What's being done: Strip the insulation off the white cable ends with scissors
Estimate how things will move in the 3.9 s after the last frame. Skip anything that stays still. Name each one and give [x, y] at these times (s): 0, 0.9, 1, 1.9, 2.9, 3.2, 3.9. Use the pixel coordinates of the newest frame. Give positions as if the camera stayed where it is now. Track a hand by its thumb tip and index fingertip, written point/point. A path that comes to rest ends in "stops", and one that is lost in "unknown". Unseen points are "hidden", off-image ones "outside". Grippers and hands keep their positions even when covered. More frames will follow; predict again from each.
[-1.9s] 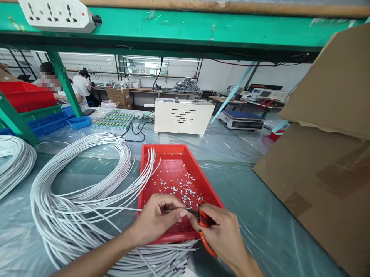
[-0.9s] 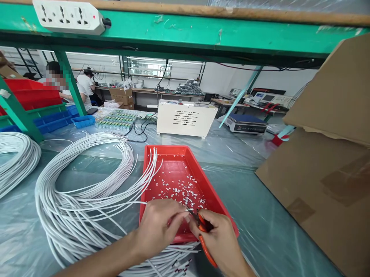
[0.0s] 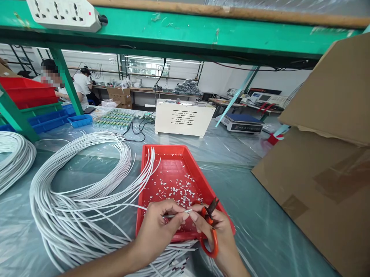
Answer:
orange-handled scissors: [209, 221] [210, 220] [211, 219] [200, 223] [200, 225] [199, 225] [196, 226]
single white cable: [144, 208] [147, 214] [147, 214] [138, 211] [140, 205] [139, 202] [140, 207]
left hand: [187, 213]/[188, 220] [187, 219]/[194, 223] [188, 218]/[195, 223] [186, 204]/[192, 218] [188, 215]/[188, 223] [182, 216]/[187, 222] [178, 218]/[184, 219]
right hand: [186, 220]/[189, 213] [189, 219]/[194, 218] [190, 217]/[195, 218] [191, 215]/[205, 229] [191, 218]/[208, 231] [189, 217]/[205, 232] [186, 217]/[202, 233]

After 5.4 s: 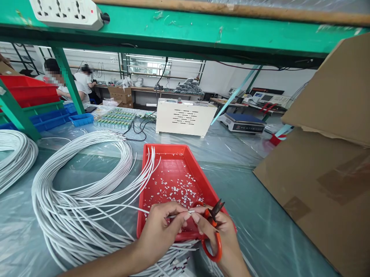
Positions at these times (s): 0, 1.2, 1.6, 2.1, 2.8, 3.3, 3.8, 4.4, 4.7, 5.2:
orange-handled scissors: [211, 223] [207, 220] [206, 219] [203, 218] [202, 219] [202, 218] [209, 215] [208, 214] [208, 215] [205, 218]
single white cable: hidden hidden hidden [139, 201] [144, 190] [147, 184] [142, 207] [143, 206] [140, 208] [144, 202]
left hand: [189, 212]/[192, 222] [188, 210]/[188, 227] [194, 221]/[197, 228] unknown
right hand: [189, 219]/[191, 214] [194, 209]/[190, 204] [194, 205]/[196, 216] [190, 209]/[193, 219] [190, 211]/[196, 222] [190, 209]/[194, 220] [196, 206]/[211, 222] [198, 207]/[214, 223] [197, 208]/[213, 226] [194, 210]/[212, 227]

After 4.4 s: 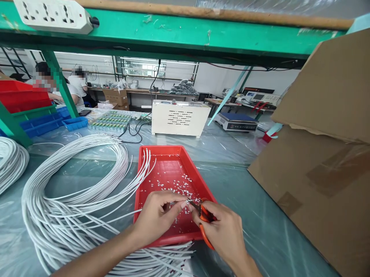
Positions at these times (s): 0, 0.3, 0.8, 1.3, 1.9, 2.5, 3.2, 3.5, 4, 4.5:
orange-handled scissors: [203, 215] [204, 216] [201, 219] [200, 220] [201, 219] [201, 218] [202, 222] [214, 222] [209, 223] [204, 224]
left hand: [187, 203]/[194, 203] [186, 203]/[192, 210] [182, 210]/[187, 211] [182, 207]/[185, 212] [183, 206]/[187, 210] [181, 208]/[189, 207] [186, 206]/[190, 218] [188, 207]/[192, 221] [190, 212]/[193, 228] unknown
right hand: [194, 208]/[210, 224] [193, 210]/[208, 227] [190, 212]/[208, 228] [193, 214]/[207, 230] [190, 210]/[208, 227] [193, 211]/[206, 229] [187, 214]/[195, 227] [192, 213]/[190, 210] [202, 217]/[192, 208] [199, 220]/[200, 231]

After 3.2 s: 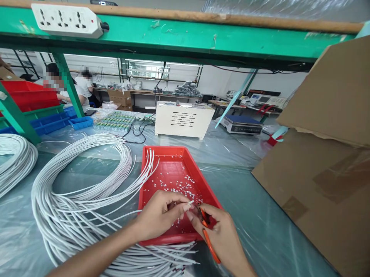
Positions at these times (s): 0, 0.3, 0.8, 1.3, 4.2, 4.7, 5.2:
orange-handled scissors: [205, 222] [217, 222] [212, 223] [207, 224] [221, 201] [224, 196] [226, 197]
left hand: [190, 206]/[194, 218] [192, 206]/[196, 220] [194, 211]/[196, 227] unknown
right hand: [190, 214]/[198, 226] [195, 212]/[193, 210] [205, 217]/[196, 207] [202, 220]/[203, 230] [219, 198]/[218, 197] [221, 193]/[224, 198] [221, 193]/[222, 195]

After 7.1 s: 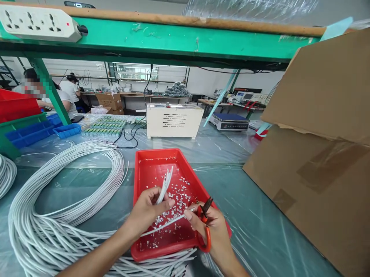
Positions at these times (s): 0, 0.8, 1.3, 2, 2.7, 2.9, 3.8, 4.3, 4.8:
orange-handled scissors: [203, 219] [203, 218] [202, 223] [200, 226] [199, 230] [198, 227] [198, 225] [204, 232] [212, 241]
bunch of white cables: [152, 208] [155, 213] [157, 214] [158, 214] [159, 224] [159, 221] [158, 217] [160, 220] [163, 228]
left hand: [178, 205]/[171, 206] [180, 204]/[177, 220] [184, 207]/[173, 222] [187, 212]/[189, 225] [177, 217]/[183, 223] [180, 214]/[183, 224] [179, 209]/[183, 219] [186, 221]/[191, 228] unknown
right hand: [183, 213]/[188, 216] [189, 211]/[199, 222] [186, 215]/[207, 230] [185, 216]/[207, 230] [184, 222]/[202, 236] [185, 218]/[205, 235] [186, 219]/[199, 233] [197, 224]/[188, 224] [195, 234]/[199, 246]

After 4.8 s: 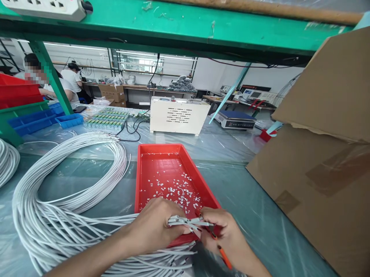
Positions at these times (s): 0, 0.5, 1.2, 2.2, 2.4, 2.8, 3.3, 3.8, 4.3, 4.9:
orange-handled scissors: [215, 237] [212, 220] [201, 219] [201, 224] [201, 222] [200, 224] [212, 222] [211, 220] [212, 217] [213, 215]
bunch of white cables: [164, 221] [164, 220] [159, 207] [163, 218] [162, 213] [163, 217] [163, 216] [165, 222] [167, 221] [166, 216]
right hand: [197, 229]/[202, 240] [195, 216]/[199, 226] [189, 211]/[207, 226] [189, 216]/[203, 231] [191, 213]/[204, 228] [185, 218]/[201, 232] [190, 215]/[191, 211] [193, 213]/[194, 215] [195, 215]/[202, 219] [195, 210]/[198, 213]

